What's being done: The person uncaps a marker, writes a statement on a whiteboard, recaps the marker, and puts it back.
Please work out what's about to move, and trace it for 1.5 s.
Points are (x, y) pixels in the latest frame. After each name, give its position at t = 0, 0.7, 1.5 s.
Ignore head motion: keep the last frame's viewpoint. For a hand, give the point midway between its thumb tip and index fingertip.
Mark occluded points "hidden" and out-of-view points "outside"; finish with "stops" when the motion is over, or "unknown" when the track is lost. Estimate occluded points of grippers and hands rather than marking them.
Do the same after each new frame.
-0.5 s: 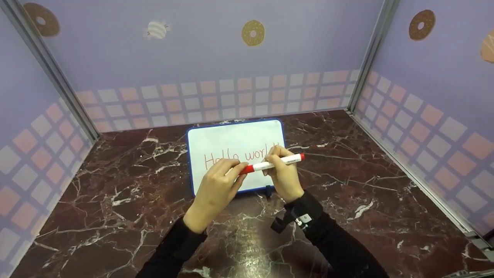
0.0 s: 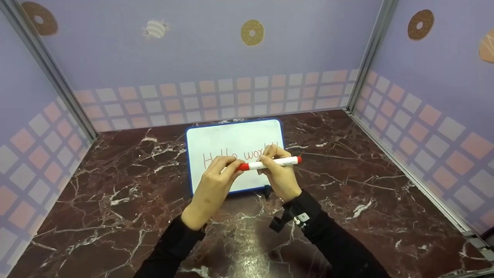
white marker with red cap: (267, 164) (257, 156) (262, 164)
left hand: (241, 164) (232, 158) (237, 163)
right hand: (262, 158) (266, 143) (256, 162)

